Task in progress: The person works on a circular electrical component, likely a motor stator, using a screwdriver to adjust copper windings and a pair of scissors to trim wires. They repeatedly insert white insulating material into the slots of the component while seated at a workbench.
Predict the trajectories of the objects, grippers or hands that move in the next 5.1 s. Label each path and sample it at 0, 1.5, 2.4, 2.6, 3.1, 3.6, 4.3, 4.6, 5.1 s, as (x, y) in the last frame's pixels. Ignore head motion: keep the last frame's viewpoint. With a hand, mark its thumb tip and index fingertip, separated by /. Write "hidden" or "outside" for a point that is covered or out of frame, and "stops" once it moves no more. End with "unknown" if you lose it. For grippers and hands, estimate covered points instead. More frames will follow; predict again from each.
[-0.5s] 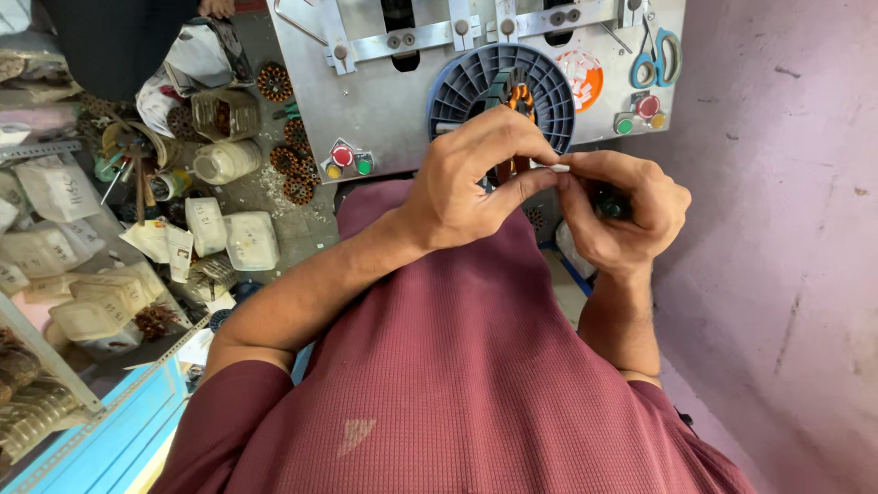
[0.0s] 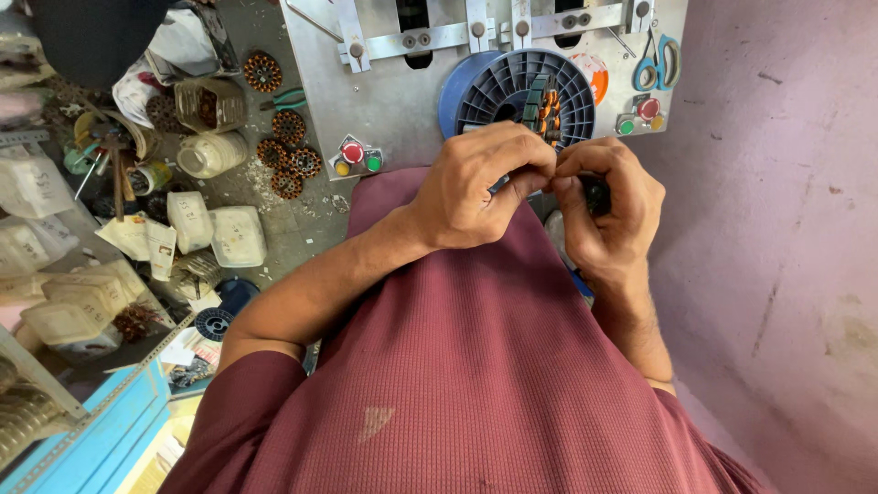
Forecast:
stator with copper windings: (539, 121) (483, 126) (483, 124) (482, 118) (493, 124) (498, 134) (496, 136) (493, 140) (474, 130)
green-handled screwdriver: (597, 195) (532, 162) (556, 112) (572, 123) (589, 161) (535, 201) (600, 111) (539, 154) (592, 89)
left hand: (542, 177)/(544, 170) (485, 130)/(491, 94) (481, 145)/(487, 90) (478, 164)/(486, 71) (489, 183)/(487, 83) (497, 145)/(503, 104) (494, 136)/(503, 105) (492, 143)/(502, 109) (481, 189)/(491, 85)
right hand: (562, 173)/(570, 168) (509, 143)/(499, 135) (506, 138)/(527, 109) (543, 120)/(579, 74) (560, 150)/(638, 142) (526, 178)/(563, 210) (560, 130)/(646, 75) (532, 144)/(572, 127) (578, 82)/(581, 69)

